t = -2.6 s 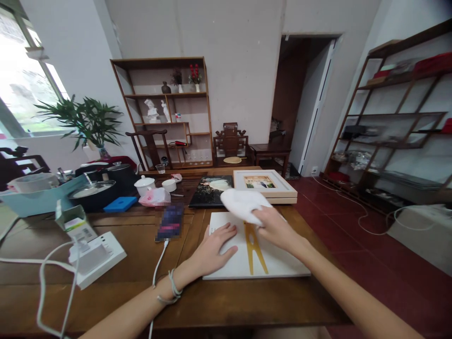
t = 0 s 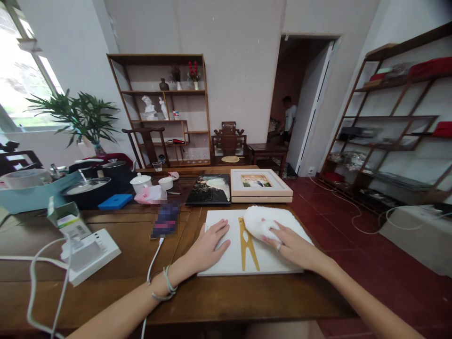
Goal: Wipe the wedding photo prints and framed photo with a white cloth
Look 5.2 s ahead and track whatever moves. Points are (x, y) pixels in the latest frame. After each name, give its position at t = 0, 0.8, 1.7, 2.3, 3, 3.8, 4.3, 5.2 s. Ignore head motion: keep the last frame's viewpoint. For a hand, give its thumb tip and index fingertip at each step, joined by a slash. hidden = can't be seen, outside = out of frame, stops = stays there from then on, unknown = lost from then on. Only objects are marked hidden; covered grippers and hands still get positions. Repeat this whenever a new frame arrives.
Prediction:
white cloth: (271, 224) (284, 245) (267, 247) (258, 231) (251, 223) (261, 206) (238, 209) (283, 239)
left hand: (229, 242)/(233, 227) (230, 242)/(233, 227) (227, 239)/(234, 227) (225, 240)/(232, 224) (221, 229)/(224, 214) (227, 241)/(233, 227) stops
right hand: (265, 240)/(262, 238) (280, 249)/(279, 258) (255, 276)/(253, 272) (239, 250)/(239, 247) (238, 240)/(233, 237) (263, 219)/(257, 215) (243, 219)/(234, 219) (276, 262)/(275, 261)

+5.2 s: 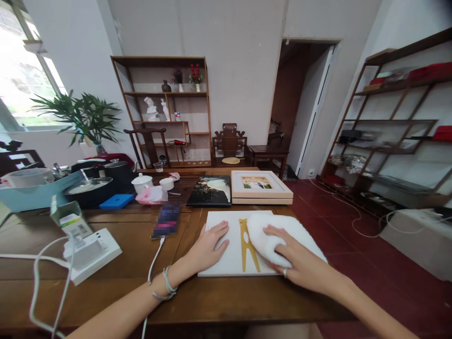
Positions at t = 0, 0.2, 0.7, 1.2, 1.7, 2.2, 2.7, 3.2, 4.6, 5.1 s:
white cloth: (282, 240) (271, 219) (286, 247) (267, 216) (285, 245) (260, 220) (270, 256) (257, 219) (269, 254) (256, 225)
right hand: (276, 263)/(274, 263) (265, 236)/(261, 234) (293, 271)/(277, 269) (260, 229)/(264, 232) (287, 260)/(282, 264) (256, 232)/(245, 231) (267, 288)/(250, 283) (251, 233)/(241, 230) (263, 287)/(247, 279) (246, 239)/(236, 232)

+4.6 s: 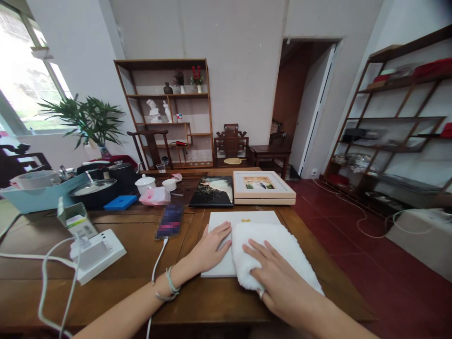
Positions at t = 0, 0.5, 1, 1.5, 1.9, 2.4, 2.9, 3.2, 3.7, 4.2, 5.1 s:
white cloth: (272, 255) (259, 226) (248, 263) (271, 221) (226, 212) (278, 213) (280, 230) (288, 248) (272, 211) (288, 251) (289, 240)
left hand: (230, 243)/(236, 229) (229, 237)/(235, 225) (219, 222)/(225, 215) (231, 246)/(238, 232) (232, 245)/(240, 236) (231, 245)/(238, 232) (232, 245)/(238, 231) unknown
right hand: (267, 288)/(250, 280) (249, 240)/(239, 232) (243, 306)/(232, 301) (261, 223)/(262, 222) (226, 226)/(219, 225) (278, 224)/(266, 223) (279, 253)/(266, 249) (298, 279)/(281, 276) (276, 230)/(264, 226) (302, 282)/(287, 282) (284, 258)/(279, 259)

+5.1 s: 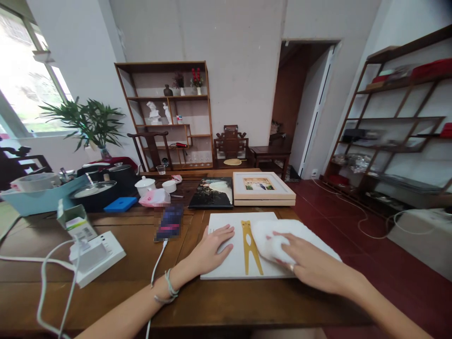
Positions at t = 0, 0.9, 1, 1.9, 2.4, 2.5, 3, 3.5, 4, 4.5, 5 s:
white cloth: (290, 242) (271, 228) (278, 239) (261, 227) (270, 251) (267, 240) (259, 233) (262, 241) (249, 237) (270, 252) (228, 218)
right hand: (284, 260)/(279, 261) (272, 247)/(259, 244) (280, 263)/(265, 260) (255, 246)/(241, 239) (265, 277)/(250, 274) (260, 261)/(249, 258) (249, 258)/(239, 251) (257, 263)/(244, 258) (240, 265)/(230, 259) (270, 254)/(271, 254) (229, 230)/(222, 232)

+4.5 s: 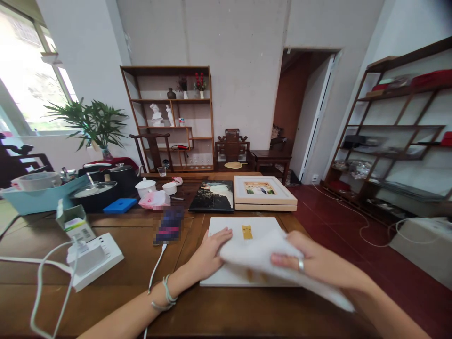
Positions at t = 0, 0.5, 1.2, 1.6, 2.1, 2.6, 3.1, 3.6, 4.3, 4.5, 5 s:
white cloth: (272, 259) (229, 222) (292, 218) (276, 226) (291, 260) (278, 228) (291, 258) (281, 234) (292, 264) (286, 251) (266, 239)
right hand: (272, 261)/(273, 261) (230, 234)/(223, 237) (306, 230)/(299, 234) (280, 247)/(269, 246) (309, 294)/(288, 290) (263, 244)/(261, 241) (286, 281)/(279, 282) (269, 243)/(271, 248) (287, 286)/(290, 293) (271, 247)/(274, 257) (251, 255)/(247, 256)

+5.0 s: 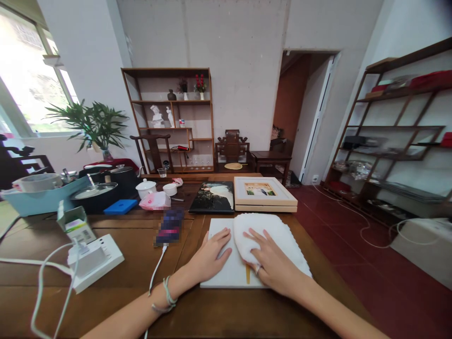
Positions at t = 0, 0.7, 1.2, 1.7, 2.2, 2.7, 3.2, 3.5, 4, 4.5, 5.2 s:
white cloth: (267, 241) (262, 234) (270, 255) (260, 233) (269, 264) (259, 235) (254, 278) (281, 237) (230, 223) (282, 226) (282, 230)
left hand: (230, 252)/(235, 237) (230, 251)/(235, 237) (228, 250)/(235, 237) (228, 250)/(235, 237) (228, 249)/(235, 237) (226, 240)/(232, 228) (224, 234)/(230, 226) (231, 251)/(238, 239) (230, 251)/(238, 246) (230, 252)/(237, 239) (230, 252)/(237, 239)
right hand: (252, 257)/(247, 258) (246, 248)/(244, 247) (258, 281)/(247, 276) (244, 243)/(241, 240) (250, 293)/(242, 281) (240, 246)/(237, 241) (248, 320)/(250, 318) (277, 241)/(275, 233) (231, 238)/(223, 240) (296, 232)/(283, 230) (276, 247)/(265, 242)

